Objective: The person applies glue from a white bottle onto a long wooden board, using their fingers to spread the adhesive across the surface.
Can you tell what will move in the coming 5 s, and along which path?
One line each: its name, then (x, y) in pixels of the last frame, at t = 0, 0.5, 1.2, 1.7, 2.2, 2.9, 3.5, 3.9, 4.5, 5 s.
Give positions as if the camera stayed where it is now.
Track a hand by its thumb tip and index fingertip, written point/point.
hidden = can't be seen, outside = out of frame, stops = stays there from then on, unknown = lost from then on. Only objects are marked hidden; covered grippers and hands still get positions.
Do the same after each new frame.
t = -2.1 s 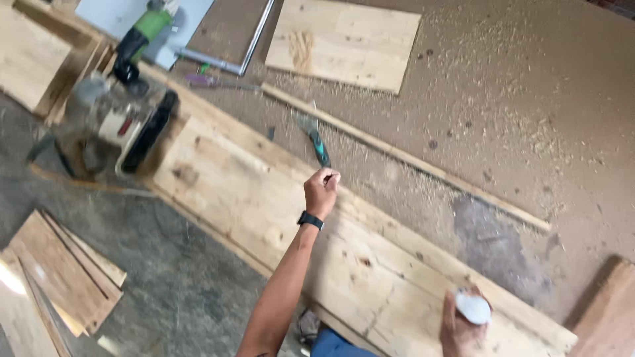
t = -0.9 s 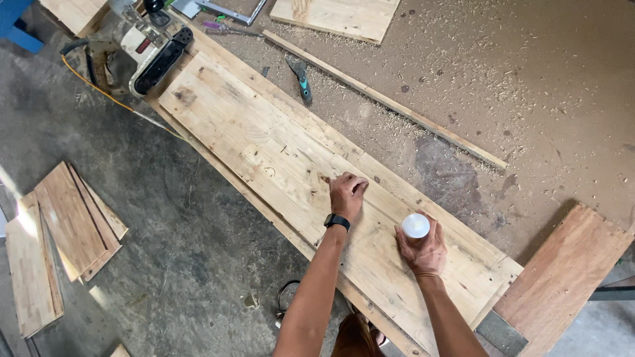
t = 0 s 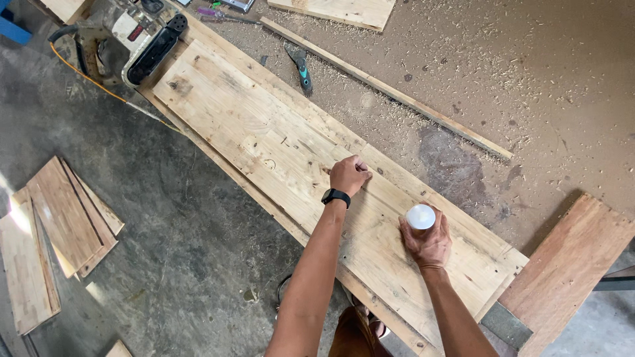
left hand: (369, 174)/(365, 171) (364, 169)/(363, 168) (365, 188)/(365, 176) (373, 192)/(375, 176) (378, 192)/(373, 176) (373, 190)/(365, 172) (376, 191)/(371, 176) (374, 190)/(370, 177) (372, 188)/(365, 171) (377, 190)/(372, 174)

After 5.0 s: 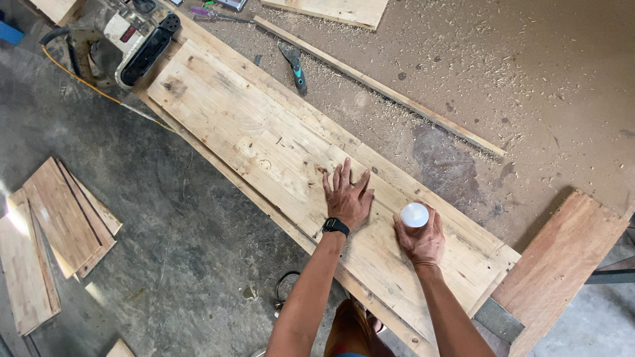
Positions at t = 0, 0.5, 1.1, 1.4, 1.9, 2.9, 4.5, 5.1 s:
white plastic glue bottle: (414, 216) (415, 216) (417, 215) (421, 207) (406, 185) (407, 180) hidden hidden
left hand: (372, 189)/(367, 172) (371, 189)/(364, 169) (367, 197)/(348, 173) (356, 240)/(313, 240) (348, 242)/(315, 243) (353, 241)/(317, 243) (293, 41)/(289, 38) outside
right hand: (394, 217)/(418, 204) (395, 218)/(420, 204) (397, 217)/(421, 204) (400, 213)/(422, 197) (402, 194)/(406, 181) (401, 186)/(403, 179) unknown

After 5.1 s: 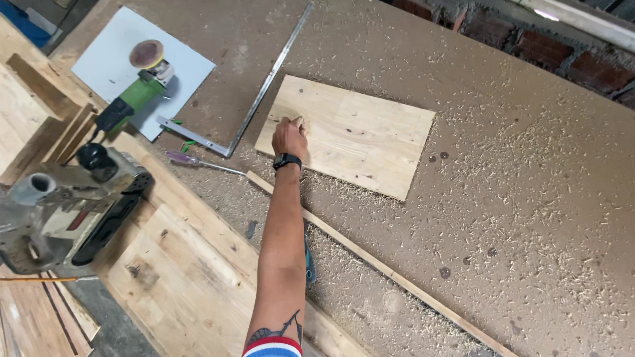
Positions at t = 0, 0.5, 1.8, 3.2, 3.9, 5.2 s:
left hand: (302, 129)/(300, 120) (313, 180)/(311, 182) outside outside outside outside

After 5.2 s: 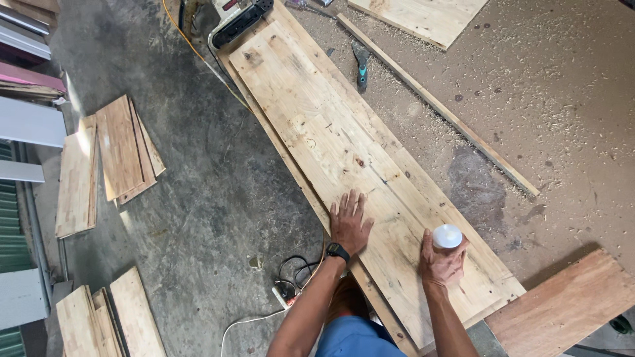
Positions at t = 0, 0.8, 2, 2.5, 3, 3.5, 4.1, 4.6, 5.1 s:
white plastic glue bottle: (447, 237) (447, 237) (395, 228) (393, 225) (398, 227) (439, 261) stops
left hand: (374, 219)/(363, 195) (375, 218)/(369, 193) (346, 212)/(331, 194) (347, 211)/(336, 193) (349, 209)/(340, 191) (367, 210)/(344, 187) (391, 254)/(399, 231) (367, 227)/(374, 206) (377, 225)/(377, 197)
right hand: (427, 231)/(457, 235) (427, 232)/(456, 235) (381, 231)/(398, 232) (381, 227)/(397, 230) (383, 229)/(400, 232) (422, 265)/(446, 255) stops

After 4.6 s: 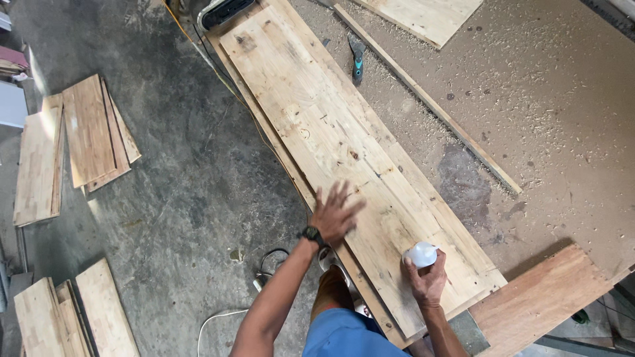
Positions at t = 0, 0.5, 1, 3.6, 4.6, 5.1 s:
white plastic glue bottle: (422, 256) (422, 253) (423, 251) (442, 242) (442, 231) (453, 237)
left hand: (357, 218)/(365, 198) (367, 216)/(370, 189) (369, 207)/(343, 181) (364, 65)/(361, 67) (332, 205)/(331, 206) (332, 206)/(327, 202)
right hand: (407, 260)/(429, 250) (408, 258)/(430, 249) (409, 256)/(431, 246) (427, 230)/(456, 235) (424, 224)/(456, 228) (423, 226)/(455, 227)

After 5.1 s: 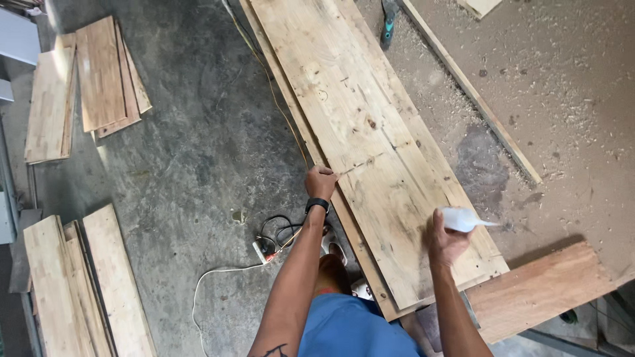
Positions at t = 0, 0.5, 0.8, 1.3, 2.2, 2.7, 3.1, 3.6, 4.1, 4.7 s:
white plastic glue bottle: (458, 220) (450, 236) (449, 236) (449, 234) (449, 235) (449, 235) (450, 234) (450, 234) (449, 233) (442, 230)
left hand: (338, 176)/(333, 172) (338, 171)/(337, 174) (341, 174)/(342, 176) (341, 175)/(338, 177) (341, 169)/(328, 178) (344, 168)/(336, 176) (343, 190)/(341, 171) (350, 194)/(344, 168) stops
right hand: (429, 206)/(462, 210) (431, 229)/(451, 227) (429, 229)/(452, 227) (428, 229)/(452, 227) (428, 229)/(452, 225) (427, 230)/(452, 225) (428, 229)/(456, 225) (428, 229)/(452, 223) (427, 228)/(453, 223) (421, 225)/(450, 218)

